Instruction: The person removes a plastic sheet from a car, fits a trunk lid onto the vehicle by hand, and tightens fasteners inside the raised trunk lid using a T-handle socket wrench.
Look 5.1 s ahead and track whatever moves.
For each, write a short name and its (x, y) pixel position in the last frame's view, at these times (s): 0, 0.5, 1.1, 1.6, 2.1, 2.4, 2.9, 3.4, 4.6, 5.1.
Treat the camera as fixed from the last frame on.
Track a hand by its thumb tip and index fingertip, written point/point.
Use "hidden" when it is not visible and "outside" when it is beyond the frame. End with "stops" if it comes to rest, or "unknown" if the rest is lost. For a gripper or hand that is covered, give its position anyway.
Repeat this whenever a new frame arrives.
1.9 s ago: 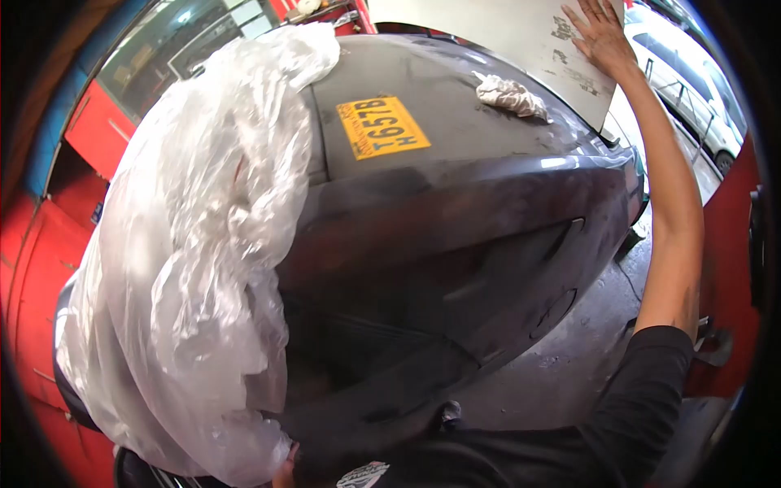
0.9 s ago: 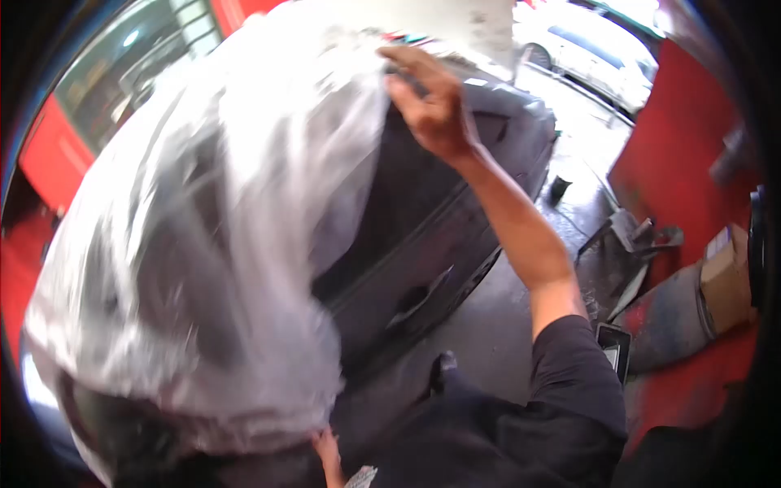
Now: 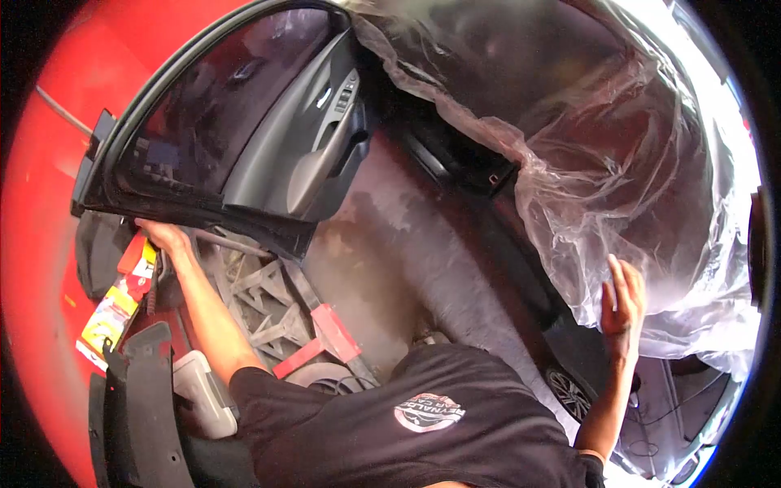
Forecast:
dark gray front car door: (250, 134) (355, 130) (687, 287) hidden hidden hidden hidden hidden hidden hidden
left hand: (134, 217)/(144, 199) (235, 215)/(258, 199) (664, 313)/(666, 281) (633, 458)/(633, 459) outside outside unknown
right hand: (610, 284)/(614, 258) (607, 346)/(618, 328) (594, 447)/(604, 437) (580, 485)/(584, 478) outside outside outside outside (652, 480)/(652, 476) (656, 472)/(655, 469)

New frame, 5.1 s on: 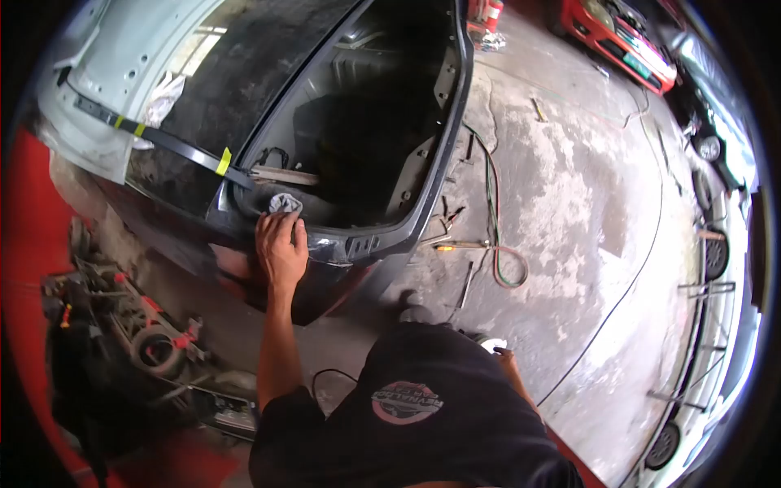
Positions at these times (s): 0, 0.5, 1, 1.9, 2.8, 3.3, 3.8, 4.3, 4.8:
right hand: (495, 354)/(494, 347) (508, 304)/(509, 295) (505, 342)/(506, 336) (508, 308)/(505, 304) (515, 297)/(511, 293) (514, 298)/(510, 295) (516, 302)/(511, 298) stops

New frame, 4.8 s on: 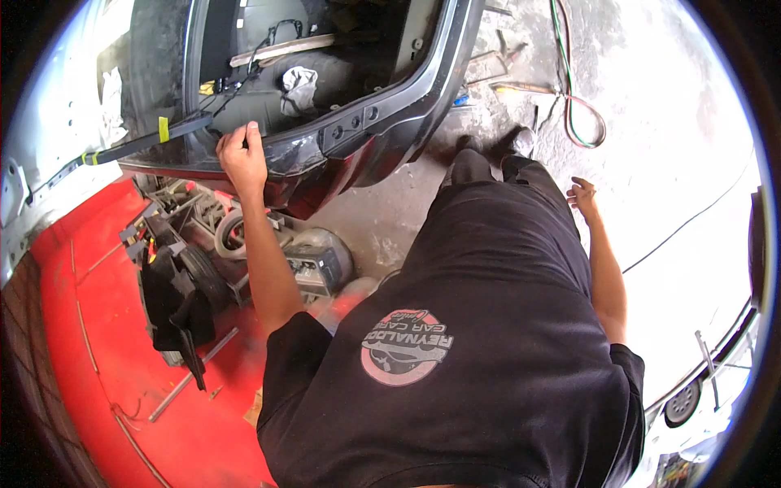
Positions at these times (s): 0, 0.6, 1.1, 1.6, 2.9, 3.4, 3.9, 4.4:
left hand: (253, 124)/(250, 126) (253, 125)/(251, 126) (254, 126)/(251, 129) (255, 126)/(251, 129) (252, 127)/(250, 129) (263, 131)/(259, 127) (263, 136)/(261, 141) (277, 141)/(269, 135)
right hand: (574, 187)/(570, 177) (573, 185)/(570, 175) (573, 183)/(569, 173) (572, 183)/(568, 172) (565, 182)/(561, 171) (550, 203)/(548, 189) (539, 231)/(541, 217) (536, 201)/(538, 185)

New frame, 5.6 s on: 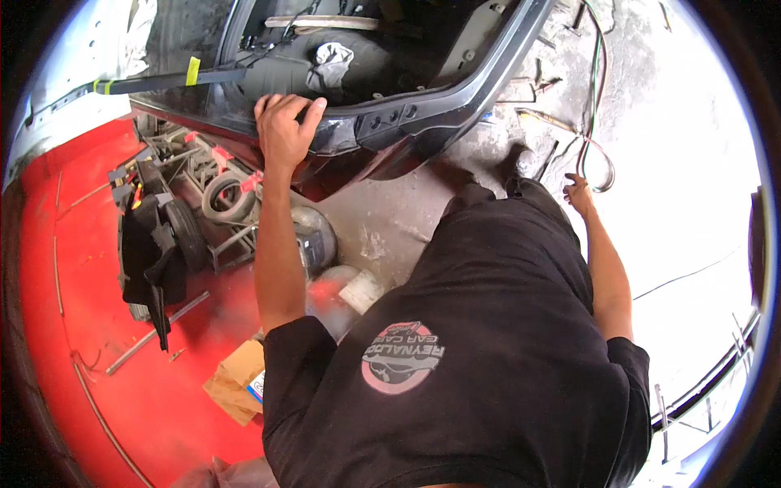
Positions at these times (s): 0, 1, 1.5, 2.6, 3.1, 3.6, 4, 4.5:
left hand: (323, 102)/(311, 108) (322, 102)/(308, 111) (319, 103)/(305, 114) (316, 104)/(306, 106) (267, 132)/(267, 123) (287, 184)/(283, 179) (284, 179)/(285, 167) (286, 175)/(289, 163)
right hand: (566, 187)/(565, 174) (566, 190)/(564, 175) (558, 195)/(557, 181) (534, 229)/(536, 217) (528, 244)/(531, 232) (438, 184)/(437, 155) (413, 174)/(402, 135) (416, 172)/(405, 136)

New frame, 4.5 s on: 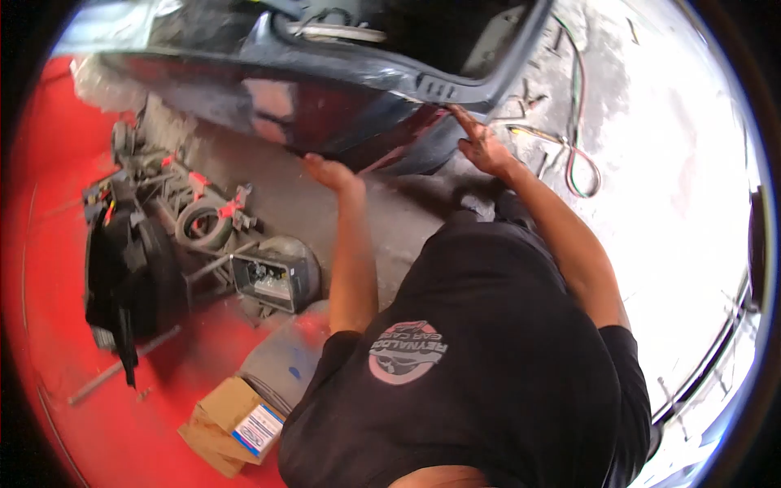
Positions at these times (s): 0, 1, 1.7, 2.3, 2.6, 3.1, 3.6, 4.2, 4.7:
left hand: (305, 154)/(304, 147) (316, 159)/(305, 159) (313, 153)/(299, 156) (314, 154)/(300, 156) (313, 153)/(299, 155) (322, 151)/(305, 152) (338, 122)/(315, 129) (384, 74)/(311, 85) (385, 75)/(310, 85)
right hand: (463, 143)/(453, 106) (463, 143)/(453, 103) (449, 144)/(452, 102) (540, 231)/(543, 222) (538, 264)/(542, 257) (572, 245)/(572, 235) (616, 230)/(613, 220) stops

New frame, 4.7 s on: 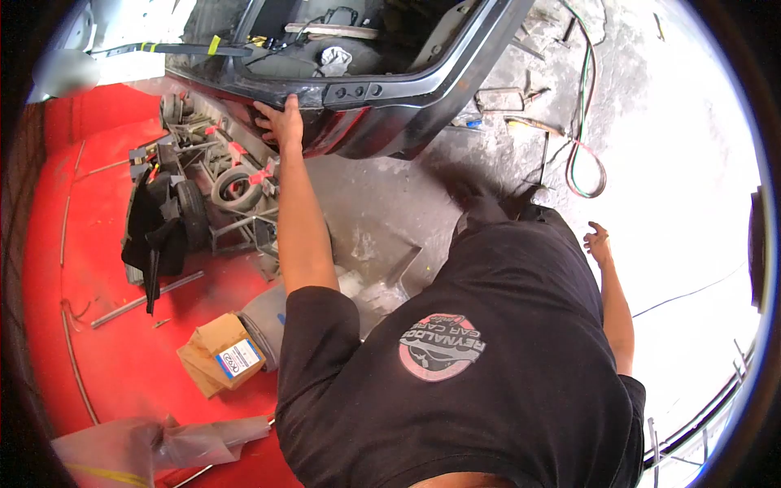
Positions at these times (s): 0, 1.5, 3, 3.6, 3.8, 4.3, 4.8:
right hand: (588, 236)/(588, 222) (572, 243)/(574, 233) (572, 237)/(572, 226) (571, 239)/(571, 228) (569, 237)/(572, 226) (568, 224)/(570, 210) (564, 206)/(567, 197)

